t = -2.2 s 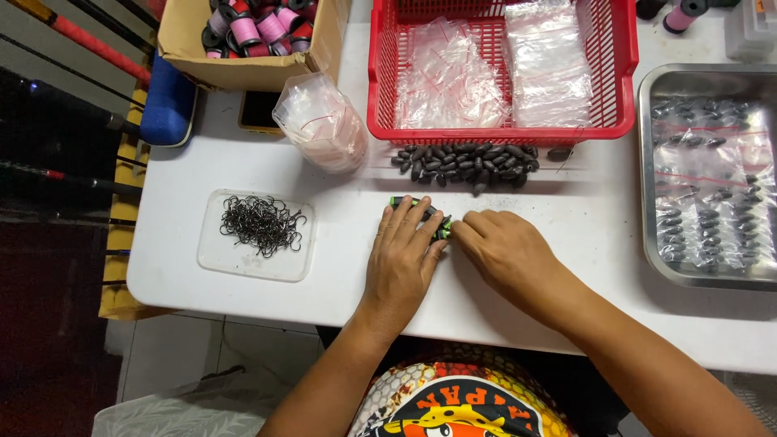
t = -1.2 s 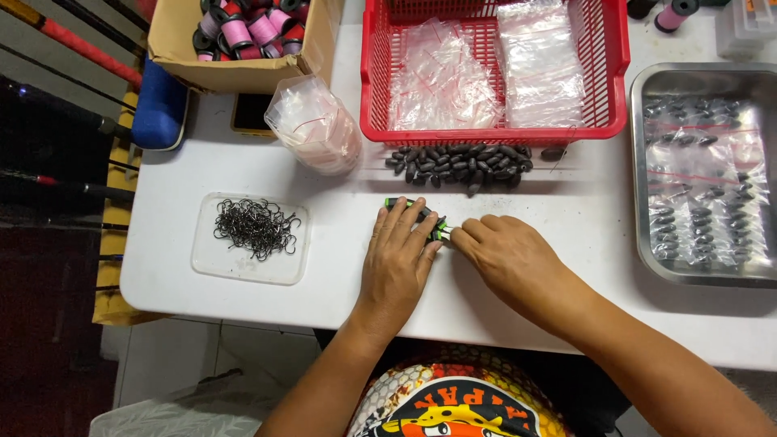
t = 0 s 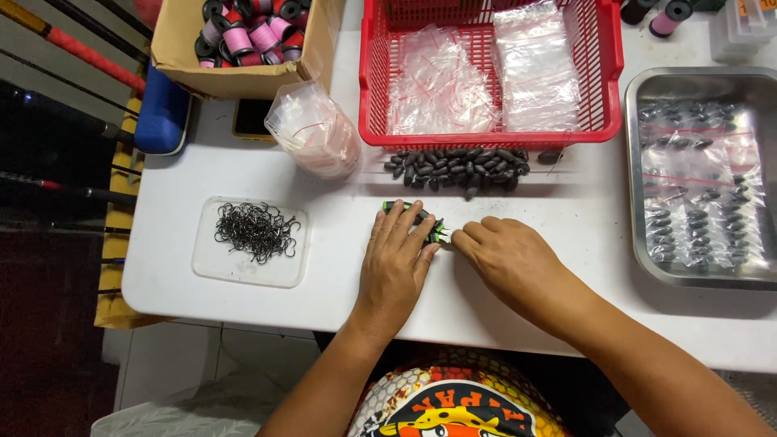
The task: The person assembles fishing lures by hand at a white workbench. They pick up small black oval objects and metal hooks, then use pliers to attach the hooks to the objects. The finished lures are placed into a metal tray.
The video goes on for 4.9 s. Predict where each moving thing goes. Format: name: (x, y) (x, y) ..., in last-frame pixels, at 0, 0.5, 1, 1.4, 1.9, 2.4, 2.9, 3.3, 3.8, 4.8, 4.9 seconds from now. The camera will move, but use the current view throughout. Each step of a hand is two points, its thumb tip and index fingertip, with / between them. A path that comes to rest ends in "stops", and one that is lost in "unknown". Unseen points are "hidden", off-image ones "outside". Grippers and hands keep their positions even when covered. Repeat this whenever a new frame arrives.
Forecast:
small black oval sinker: hidden (476, 209) (494, 204) (493, 206) hidden hidden hidden hidden hidden hidden (480, 193)
left hand: (438, 244)/(433, 217) (439, 244)/(435, 217) (509, 259)/(485, 201) (511, 271)/(487, 207) (426, 232)/(428, 205) (425, 232)/(427, 206) (426, 234)/(428, 207) (427, 233)/(428, 207) (428, 232)/(427, 207) (426, 232)/(426, 207) (428, 232)/(425, 199)
right hand: (469, 243)/(471, 251) (481, 212)/(468, 199) (502, 214)/(492, 193) (498, 211)/(490, 196) (472, 240)/(469, 242) (465, 240)/(464, 245) (462, 235)/(461, 239) (463, 235)/(461, 241) (457, 227)/(455, 235) (476, 234)/(464, 236) (498, 188)/(480, 178)

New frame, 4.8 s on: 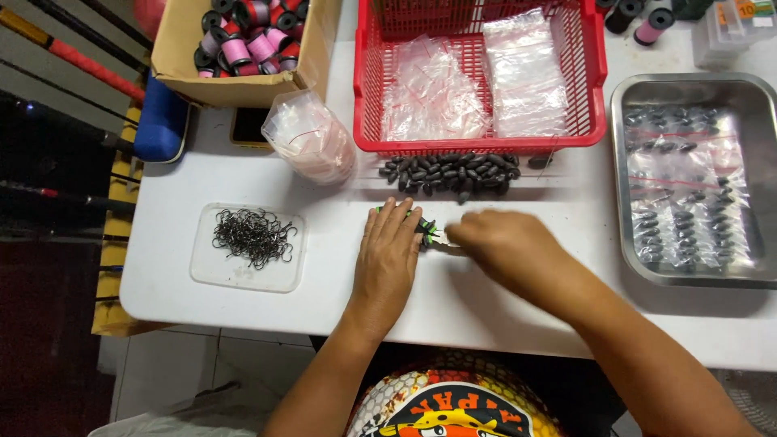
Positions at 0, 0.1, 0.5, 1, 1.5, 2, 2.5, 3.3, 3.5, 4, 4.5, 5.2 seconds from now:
small black oval sinker: hidden (470, 196) (528, 171) (528, 174) (497, 198) hidden hidden hidden hidden hidden (563, 137) (555, 135)
left hand: (419, 234)/(419, 210) (421, 234)/(418, 203) (539, 231)/(503, 153) (551, 249)/(526, 171) (490, 233)/(483, 183) (420, 229)/(421, 205) (418, 227)/(420, 206) (419, 226)/(421, 206) (419, 227)/(420, 206) (420, 227)/(420, 208) (593, 196)/(571, 108) (574, 216)/(562, 138)
right hand: (467, 236)/(455, 237) (487, 190)/(470, 181) (534, 171)/(521, 165) (532, 172)/(520, 170) (502, 201)/(492, 188) (446, 233)/(440, 229) (458, 244)/(451, 242) (459, 243)/(447, 236) (451, 237)/(440, 230) (472, 236)/(466, 226) (577, 129)/(554, 132) (566, 132)/(550, 131)

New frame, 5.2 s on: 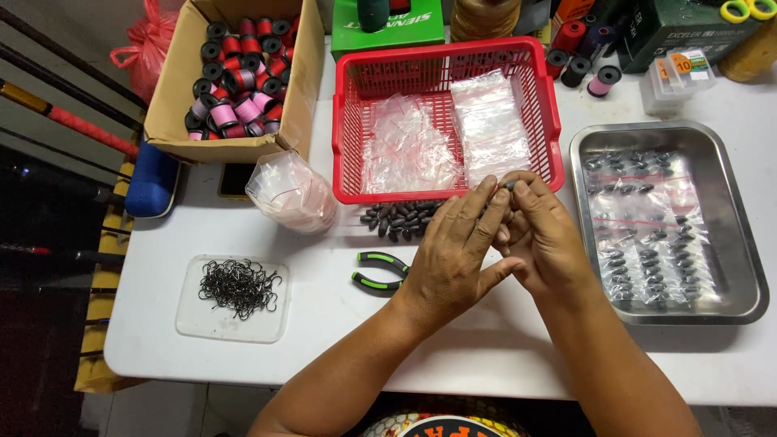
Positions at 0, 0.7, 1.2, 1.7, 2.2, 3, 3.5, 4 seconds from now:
small black oval sinker: (509, 186) (508, 188) (503, 192) (494, 202) (481, 211) (434, 287) hidden hidden
left hand: (530, 261)/(509, 193) (509, 242)/(497, 190) (490, 233)/(494, 188) (478, 230)/(492, 193) (478, 223)/(484, 186) (409, 275)/(407, 257) (407, 274)/(409, 264) (399, 277)/(407, 264)
right hand: (518, 183)/(505, 181) (510, 191)/(513, 178) (500, 197)/(512, 190) (490, 201)/(498, 196) (493, 203)/(495, 198) (437, 286)/(431, 274) (424, 281)/(424, 283) (425, 283)/(423, 290)

